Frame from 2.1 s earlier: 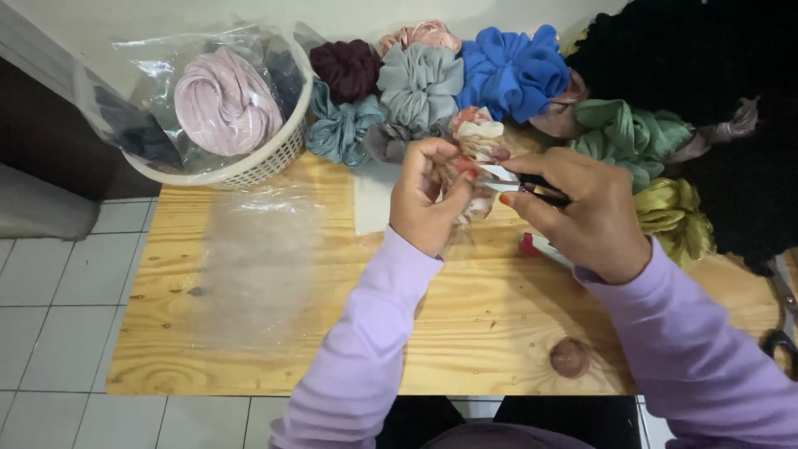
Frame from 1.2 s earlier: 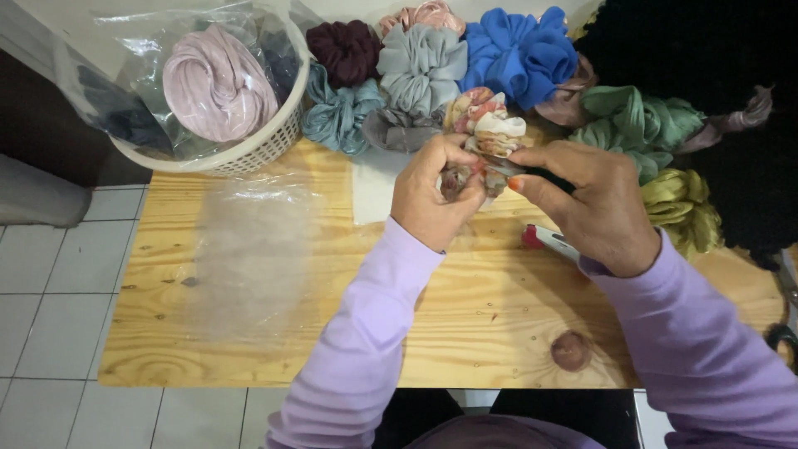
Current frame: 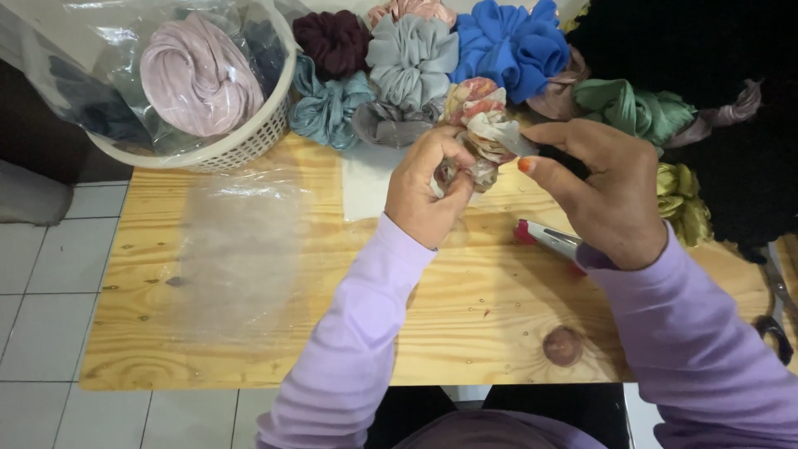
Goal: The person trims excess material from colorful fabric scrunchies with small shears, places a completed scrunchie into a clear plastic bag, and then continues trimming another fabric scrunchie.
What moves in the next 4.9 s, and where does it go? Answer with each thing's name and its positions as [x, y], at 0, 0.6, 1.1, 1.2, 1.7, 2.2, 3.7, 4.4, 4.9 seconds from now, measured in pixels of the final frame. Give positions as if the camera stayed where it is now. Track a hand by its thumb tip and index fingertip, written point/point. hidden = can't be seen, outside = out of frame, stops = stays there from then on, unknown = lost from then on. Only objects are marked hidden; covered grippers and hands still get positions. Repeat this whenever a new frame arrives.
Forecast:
floral cream and orange scrunchie: [476, 133] [482, 136] [475, 137] [476, 135] [477, 143] [478, 157] [475, 137] [467, 125] [469, 126]
small black-handled thread snips: [534, 147] [532, 139] [521, 158] [522, 158] [531, 153] [544, 130] [520, 159] [519, 159] [524, 155]
left hand: [457, 179]/[467, 167] [459, 181]/[462, 166] [475, 172]/[447, 168] [484, 174]/[448, 160] [488, 174]/[478, 118] [468, 168]/[476, 114] [473, 167]/[462, 148] [474, 175]/[475, 158] [473, 175]/[477, 161]
right hand: [522, 159]/[530, 129] [531, 151]/[534, 125] [512, 172]/[517, 141] [511, 173]/[516, 143] [520, 160]/[525, 130] [544, 143]/[545, 115] [509, 164]/[509, 141] [508, 168]/[512, 135] [512, 164]/[521, 131]

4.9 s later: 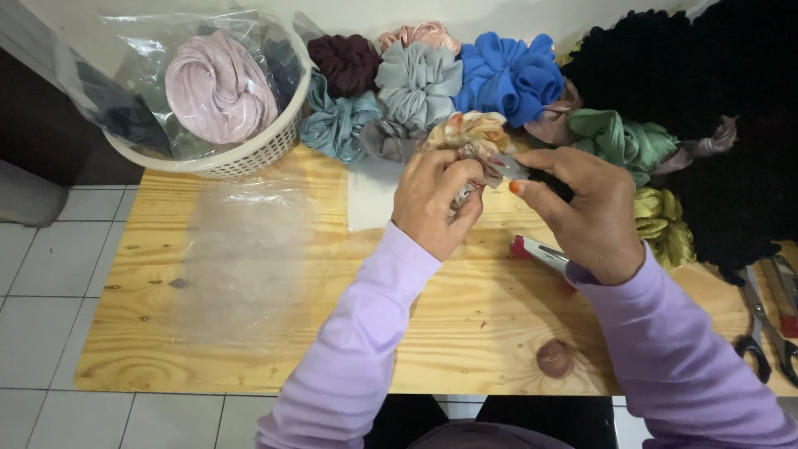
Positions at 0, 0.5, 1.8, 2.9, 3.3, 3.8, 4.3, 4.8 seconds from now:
floral cream and orange scrunchie: [473, 145] [478, 144] [478, 161] [469, 171] [465, 178] [470, 180] stops
small black-handled thread snips: [524, 173] [527, 169] [516, 177] [518, 186] [508, 195] [508, 198] [503, 195] [503, 193]
left hand: [475, 190]/[480, 177] [479, 189]/[482, 181] [470, 179]/[453, 156] [425, 140]/[437, 120] [442, 158]/[434, 138] [467, 176]/[454, 139] [455, 170]/[457, 137] [462, 172]/[463, 137]
right hand: [512, 181]/[521, 152] [519, 174]/[524, 151] [506, 180]/[510, 160] [503, 191]/[503, 164] [494, 203]/[491, 179] [495, 208]/[495, 182] [492, 202]/[498, 178] [495, 196]/[500, 177]

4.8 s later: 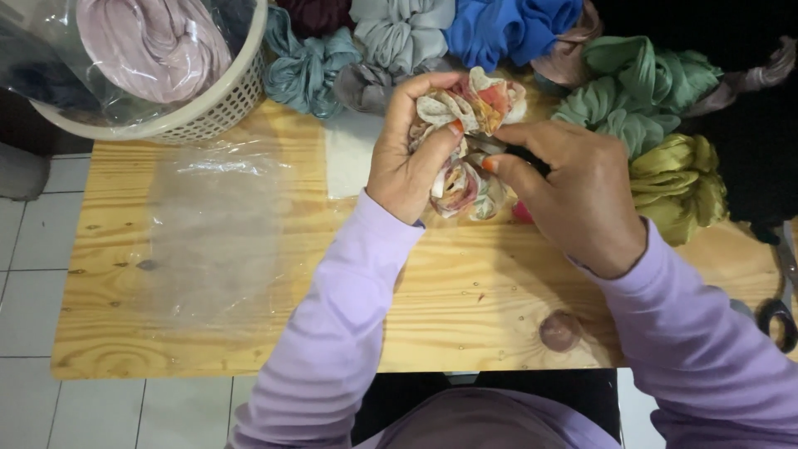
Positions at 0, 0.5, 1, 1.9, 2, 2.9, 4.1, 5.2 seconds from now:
floral cream and orange scrunchie: [466, 141] [464, 142] [468, 148] [483, 126] [488, 121] [481, 123] [474, 113] [482, 119]
small black-handled thread snips: [503, 151] [501, 154] [494, 161] [532, 140] [535, 137] [522, 123] [518, 140] [524, 139]
left hand: [452, 127]/[452, 81] [447, 128]/[452, 85] [449, 133]/[460, 91] [468, 128]/[451, 105] [470, 129]/[458, 110] [470, 131]/[449, 84] [466, 147]/[481, 93] [468, 143]/[457, 125]
right hand: [493, 155]/[500, 131] [494, 162]/[502, 136] [487, 171]/[494, 148] [504, 144]/[514, 116] [508, 140]/[518, 115] [519, 139]/[511, 101] [497, 150]/[499, 114] [502, 147]/[504, 116]

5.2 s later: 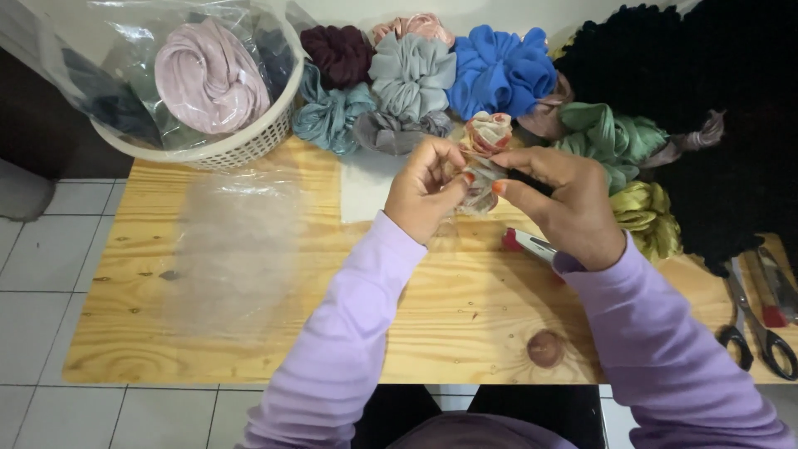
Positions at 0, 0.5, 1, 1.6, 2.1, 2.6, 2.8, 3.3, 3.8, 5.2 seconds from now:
floral cream and orange scrunchie: [480, 160] [472, 156] [479, 164] [474, 163] [464, 149] [465, 148] [468, 151] [466, 155] [464, 152] [477, 156]
small black-handled thread snips: [514, 175] [508, 173] [513, 171] [517, 167] [508, 171] [506, 168] [510, 168] [517, 159] [510, 170] [507, 161]
left hand: [468, 178]/[459, 163] [466, 180]/[451, 156] [471, 183]/[464, 155] [459, 180]/[465, 134] [469, 177]/[463, 167] [471, 181]/[459, 158] [473, 178]/[471, 141] [470, 167]/[454, 169] [470, 174]/[448, 152] [475, 188]/[475, 171]
right hand: [497, 181]/[498, 156] [495, 177]/[499, 153] [500, 179]/[500, 153] [517, 182]/[514, 155] [502, 180]/[500, 152] [500, 175]/[501, 155] [502, 175]/[502, 150] [513, 168]/[513, 142] [501, 177]/[502, 152] [505, 169]/[496, 143]

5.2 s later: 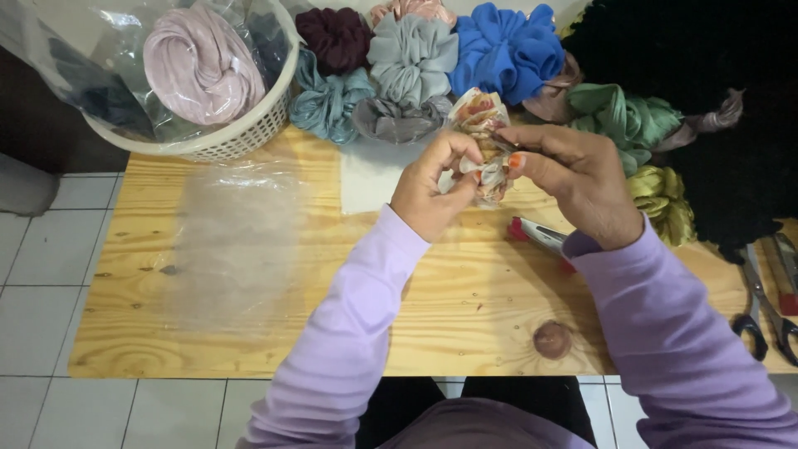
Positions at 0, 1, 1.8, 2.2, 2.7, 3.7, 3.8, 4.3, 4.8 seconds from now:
floral cream and orange scrunchie: [480, 142] [477, 148] [463, 142] [465, 134] [470, 146] [473, 149] [473, 147] stops
small black-handled thread snips: [511, 147] [510, 149] [515, 168] [502, 174] [505, 160] [505, 153] [505, 154] [500, 165] [499, 160]
left hand: [478, 176]/[478, 159] [481, 162]/[479, 165] [477, 177]/[482, 143] [475, 175]/[485, 144] [474, 163]/[466, 156] [470, 172]/[465, 150] [472, 163]/[462, 150] [475, 172]/[469, 143] [479, 173]/[473, 136]
right hand: [509, 156]/[500, 128] [509, 156]/[501, 129] [502, 177]/[492, 148] [494, 183]/[486, 162] [502, 172]/[494, 143] [510, 166]/[499, 143] [507, 166]/[495, 142] [502, 178]/[489, 149] [498, 173]/[491, 151]

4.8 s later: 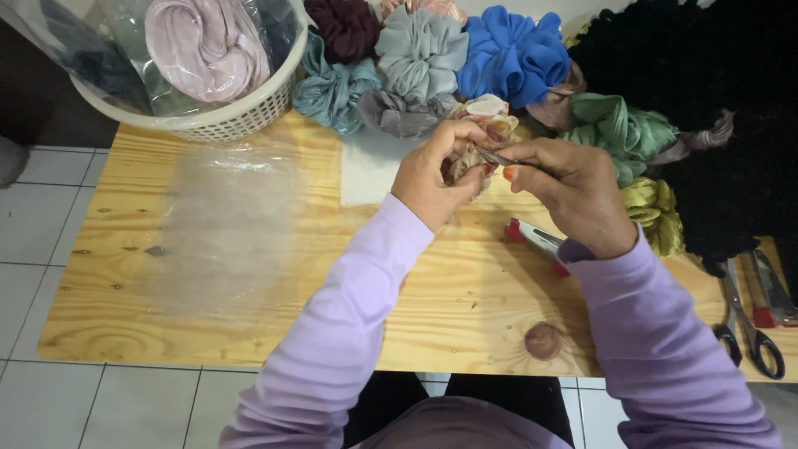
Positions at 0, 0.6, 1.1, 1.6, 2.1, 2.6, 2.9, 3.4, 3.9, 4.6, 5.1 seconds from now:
left hand: [484, 172]/[482, 134] [489, 163]/[480, 158] [476, 170]/[483, 132] [483, 169]/[486, 122] [481, 173]/[482, 162] [476, 173]/[476, 159] [480, 163]/[468, 158] [485, 171]/[479, 158] [470, 147]/[462, 145] [481, 177]/[475, 162] [480, 179]/[475, 153]
right hand: [505, 172]/[499, 150] [512, 171]/[505, 144] [507, 180]/[498, 150] [507, 177]/[501, 160] [510, 171]/[502, 144] [508, 174]/[504, 143] [512, 167]/[508, 136] [513, 164]/[508, 138] [524, 169]/[520, 138] [512, 175]/[502, 148] [513, 169]/[505, 148]

